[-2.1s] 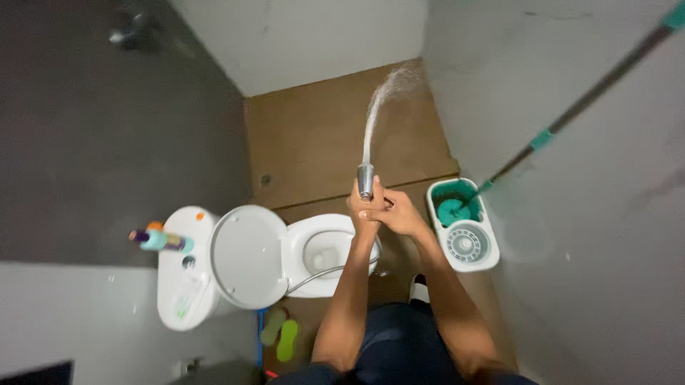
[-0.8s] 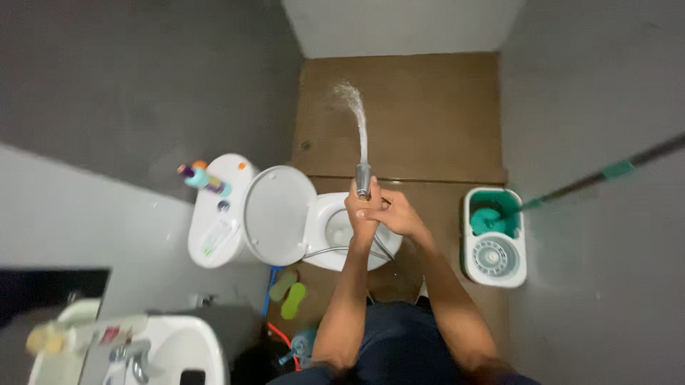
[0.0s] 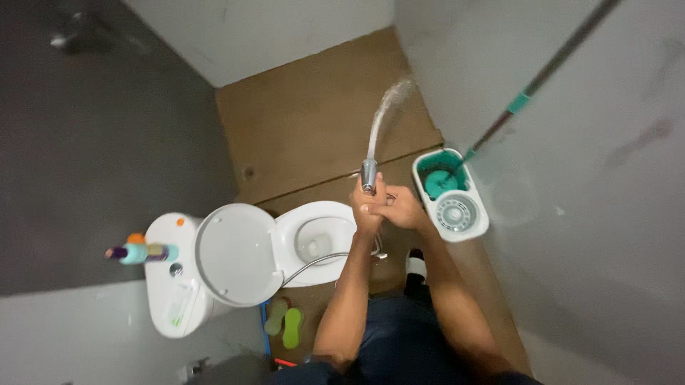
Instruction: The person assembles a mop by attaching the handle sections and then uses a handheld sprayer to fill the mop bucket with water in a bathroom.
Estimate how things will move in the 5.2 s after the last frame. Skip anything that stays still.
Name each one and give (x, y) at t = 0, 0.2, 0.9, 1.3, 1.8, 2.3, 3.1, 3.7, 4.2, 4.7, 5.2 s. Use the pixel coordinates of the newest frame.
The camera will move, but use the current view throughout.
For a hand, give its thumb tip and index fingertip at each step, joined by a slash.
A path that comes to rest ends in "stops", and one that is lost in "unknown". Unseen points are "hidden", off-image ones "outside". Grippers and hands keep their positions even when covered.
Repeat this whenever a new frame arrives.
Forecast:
chrome handheld bidet sprayer: (369, 176) (335, 184) (248, 247) (289, 207) (388, 159) (405, 158) (282, 193) (274, 190) (341, 135) (374, 125) (321, 143)
left hand: (379, 176)/(377, 184) (346, 181)/(345, 189) (256, 239)/(262, 246) (300, 201)/(303, 211) (398, 161)/(393, 169) (414, 162)/(408, 171) (293, 189)/(294, 196) (282, 178)/(284, 186) (351, 130)/(347, 140) (385, 124)/(378, 135) (331, 138)/(330, 148)
right hand: (367, 210)/(367, 201) (339, 216)/(340, 207) (269, 274)/(267, 262) (304, 235)/(303, 225) (383, 190)/(384, 185) (396, 190)/(399, 186) (295, 223)/(298, 214) (288, 222)/(283, 205) (343, 171)/(341, 155) (367, 160)/(369, 148) (324, 177)/(323, 162)

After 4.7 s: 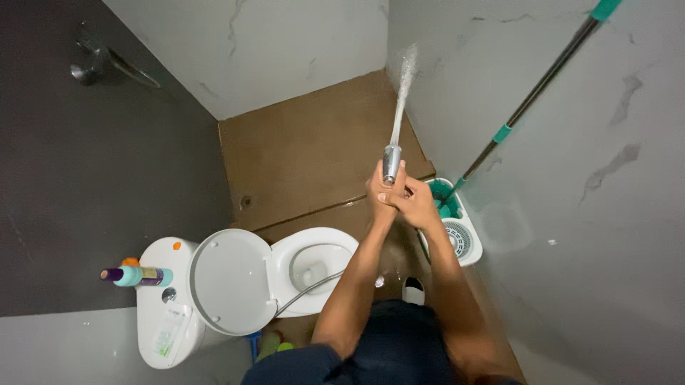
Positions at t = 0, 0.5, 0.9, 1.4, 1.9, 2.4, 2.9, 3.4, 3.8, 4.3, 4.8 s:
chrome handheld bidet sprayer: (392, 165) (339, 179) (278, 219) (281, 220) (371, 182) (398, 180) (315, 209) (266, 246) (301, 216) (408, 180) (419, 175)
left hand: (403, 164)/(395, 174) (349, 174)/(347, 185) (287, 210)/(290, 220) (290, 211)/(292, 220) (381, 179)/(376, 188) (409, 179)/(404, 181) (324, 203)/(325, 213) (275, 237)/(280, 249) (311, 209)/(312, 218) (417, 179)/(414, 185) (429, 176)/(423, 182)
right hand: (383, 198)/(385, 186) (340, 212)/(339, 197) (293, 249)/(289, 234) (295, 251)/(291, 236) (368, 213)/(368, 202) (394, 212)/(396, 205) (325, 238)/(324, 228) (285, 274)/(282, 263) (313, 244)/(312, 234) (402, 212)/(405, 205) (413, 206)/(415, 200)

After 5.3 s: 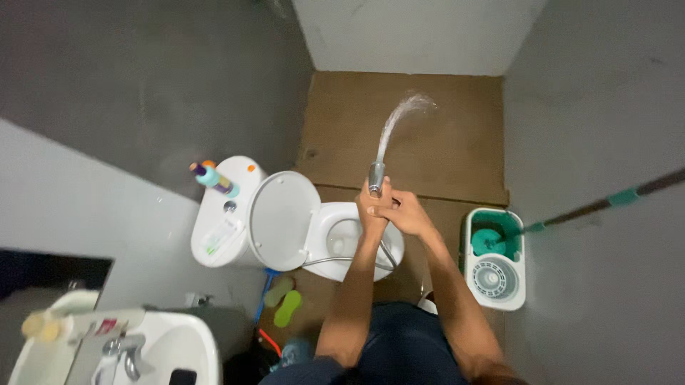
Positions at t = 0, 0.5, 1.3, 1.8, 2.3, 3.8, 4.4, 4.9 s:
chrome handheld bidet sprayer: (376, 180) (296, 203) (362, 183) (450, 182) (456, 186) (356, 186) (470, 211) (430, 199)
left hand: (387, 179)/(384, 186) (308, 200)/(308, 210) (374, 183)/(370, 190) (459, 188)/(452, 193) (464, 192)/(457, 196) (367, 188)/(365, 193) (476, 219)/(469, 221) (437, 207)/(434, 211)
right hand: (372, 211)/(377, 203) (303, 235)/(306, 225) (360, 213)/(363, 205) (435, 210)/(438, 208) (439, 212)/(443, 215) (355, 216)/(360, 212) (450, 234)/(452, 233) (414, 226)/(418, 225)

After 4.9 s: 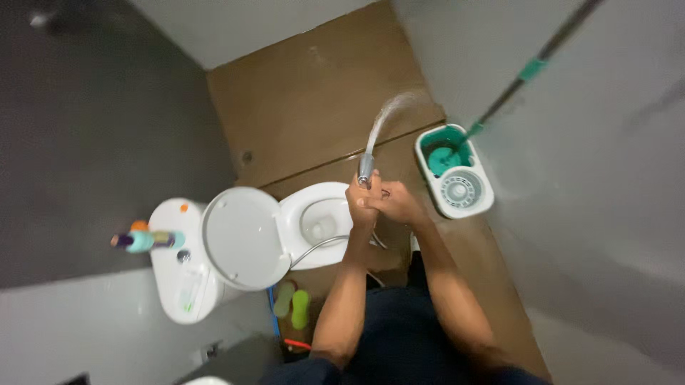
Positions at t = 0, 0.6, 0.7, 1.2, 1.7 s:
chrome handheld bidet sprayer: (365, 169) (255, 231) (245, 242) (274, 199) (346, 138)
left hand: (375, 174)/(375, 178) (266, 226)/(270, 231) (255, 236)/(261, 242) (285, 193)/(288, 201) (356, 135)/(353, 142)
right hand: (362, 203)/(367, 199) (275, 258)/(278, 247) (268, 267)/(272, 255) (294, 229)/(293, 218) (352, 176)/(356, 165)

